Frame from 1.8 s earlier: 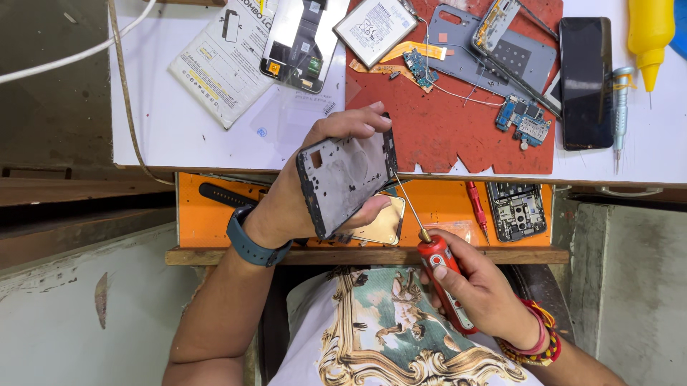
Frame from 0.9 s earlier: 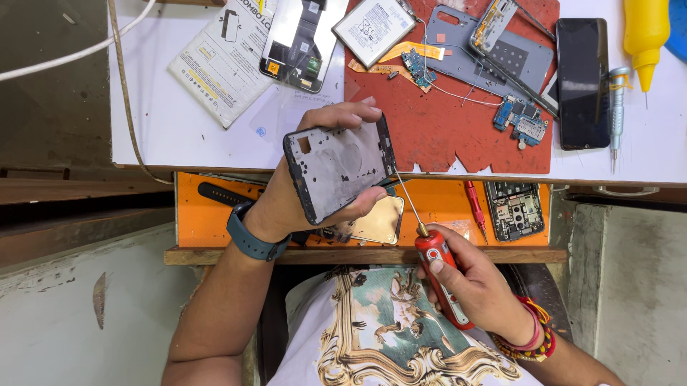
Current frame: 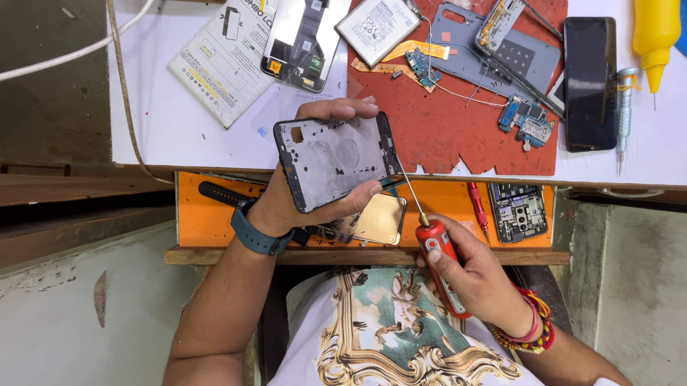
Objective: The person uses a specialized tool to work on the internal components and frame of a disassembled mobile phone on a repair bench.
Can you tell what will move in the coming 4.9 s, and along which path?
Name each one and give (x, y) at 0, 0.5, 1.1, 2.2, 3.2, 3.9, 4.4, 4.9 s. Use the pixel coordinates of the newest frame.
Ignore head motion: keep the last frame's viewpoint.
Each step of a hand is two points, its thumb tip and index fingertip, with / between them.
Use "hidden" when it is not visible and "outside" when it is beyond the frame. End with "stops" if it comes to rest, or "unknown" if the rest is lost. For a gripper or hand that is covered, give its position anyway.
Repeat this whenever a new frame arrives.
black and gray phone midframe: (336, 160) (337, 161) (340, 165) (331, 157) (321, 144) (386, 178) (415, 147) (415, 147)
red rotary glue remover tool: (439, 258) (436, 252) (434, 248) (436, 246) (444, 248) (458, 250) (469, 213) (475, 227)
left hand: (374, 189)/(348, 120) (376, 191)/(351, 121) (376, 193)/(352, 124) (364, 193)/(355, 113) (350, 166)/(349, 105) (413, 214)/(386, 144) (304, 157)/(292, 63) (348, 170)/(365, 144)
right hand: (433, 255)/(425, 221) (430, 246)/(421, 215) (428, 241)/(420, 210) (428, 242)/(424, 207) (432, 254)/(434, 219) (467, 256)/(442, 210) (489, 206)/(455, 169) (471, 222)/(459, 184)

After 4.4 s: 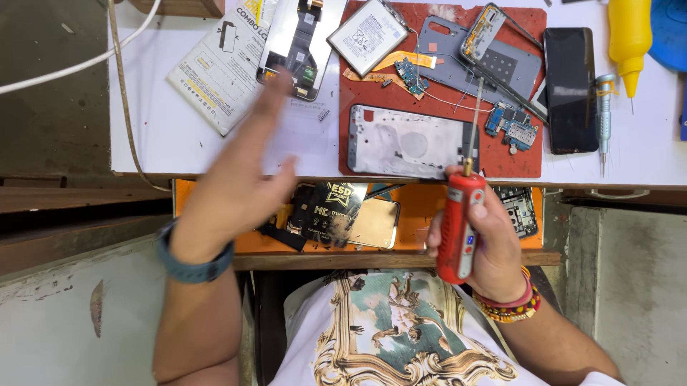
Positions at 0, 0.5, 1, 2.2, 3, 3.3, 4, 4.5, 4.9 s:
black and gray phone midframe: (413, 144) (413, 144) (413, 144) (413, 144) (391, 133) (386, 120) (413, 156) (407, 163) (403, 164)
red rotary glue remover tool: (460, 214) (467, 228) (421, 273) (407, 276) (442, 257) (450, 254) (456, 270) (450, 266) (448, 266)
left hand: (300, 162)/(287, 73) (342, 174)/(358, 149) (353, 165)/(380, 177) (280, 139)/(265, 135) (361, 186)/(360, 96) (378, 198)/(350, 90) (409, 203)/(396, 148) (413, 212)/(387, 149) (410, 215)/(382, 151)
right hand: (479, 207)/(447, 172) (463, 223)/(451, 187) (421, 284)/(400, 233) (401, 295)/(391, 240) (435, 262)/(432, 221) (445, 250)/(438, 215) (456, 254)/(435, 241) (448, 251)/(431, 237) (447, 252)/(429, 236)

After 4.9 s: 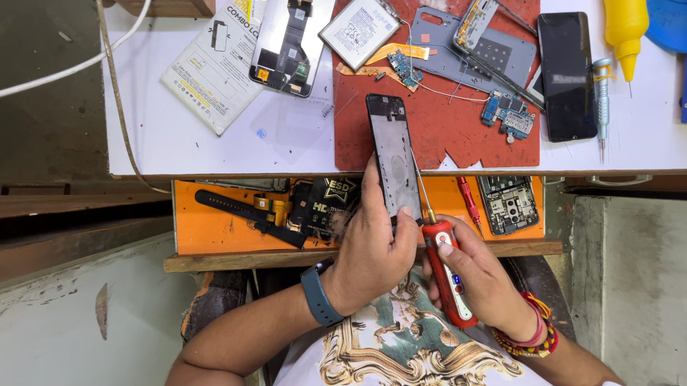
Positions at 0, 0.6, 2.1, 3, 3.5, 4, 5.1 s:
black and gray phone midframe: (394, 161) (391, 157) (390, 159) (376, 137) (377, 134) stops
red rotary glue remover tool: (447, 263) (445, 257) (449, 274) (454, 291) (451, 287) stops
left hand: (405, 212)/(374, 149) (401, 211)/(375, 148) (394, 207)/(366, 142) (369, 180)/(364, 128) (368, 175)/(366, 118) (368, 174)/(362, 119) (369, 177)/(356, 122)
right hand: (445, 249)/(427, 232) (442, 244)/(428, 223) (445, 263)/(432, 238) (444, 298)/(436, 263) (439, 291)/(434, 256) (442, 291)/(437, 255) (439, 286)/(434, 252)

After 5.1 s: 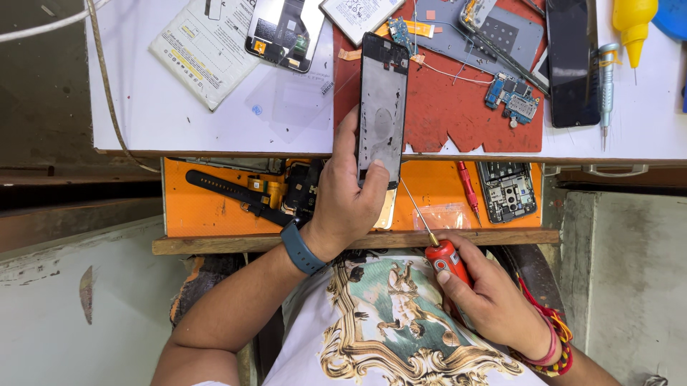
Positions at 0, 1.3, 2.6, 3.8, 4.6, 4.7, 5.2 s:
red rotary glue remover tool: (451, 271) (450, 267) (451, 269) (454, 264) (443, 255) (442, 252) (443, 247)
right hand: (440, 275)/(435, 241) (443, 270)/(436, 236) (442, 270)/(436, 237) (447, 262)/(443, 228) (436, 246)/(425, 218) (436, 244)/(424, 217) (435, 239)/(428, 211)

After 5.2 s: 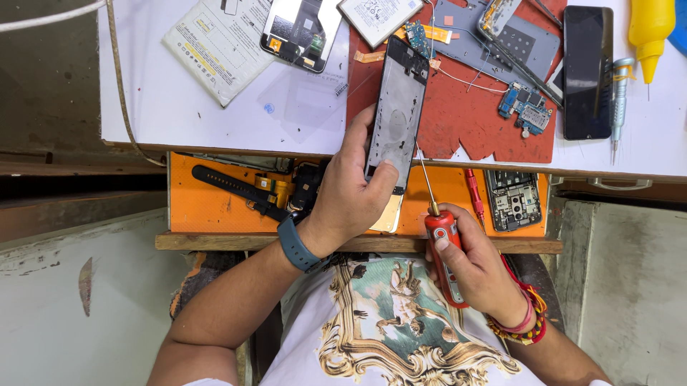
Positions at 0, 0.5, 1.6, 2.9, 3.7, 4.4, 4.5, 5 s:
black and gray phone midframe: (397, 115) (398, 115) (411, 125) (421, 143) (411, 148) (385, 171) (385, 173) (381, 178)
red rotary glue remover tool: (447, 250) (446, 242) (458, 248) (480, 232) (500, 220) (541, 222) stops
left hand: (388, 159)/(385, 104) (388, 162)/(390, 107) (389, 181)/(394, 119) (393, 197)/(409, 129) (376, 193)/(401, 132) (328, 199)/(374, 140) (326, 199)/(372, 138) (322, 208)/(372, 148)
right hand: (439, 242)/(433, 213) (440, 235)/(436, 205) (454, 245)/(450, 209) (474, 226)/(473, 190) (489, 225)/(498, 187) (522, 239)/(545, 185) stops

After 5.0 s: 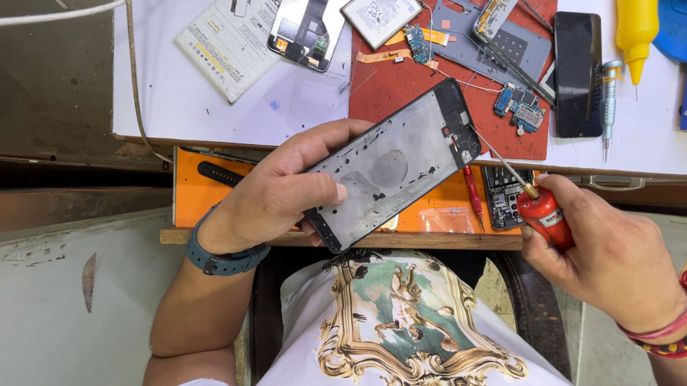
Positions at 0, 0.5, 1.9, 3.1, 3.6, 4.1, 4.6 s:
black and gray phone midframe: (391, 165) (391, 167) (384, 170) (378, 166) (379, 168) stops
left hand: (335, 192)/(381, 138) (336, 196)/(383, 141) (331, 196)/(376, 140) (321, 192)/(365, 136) (324, 197)/(371, 141) stops

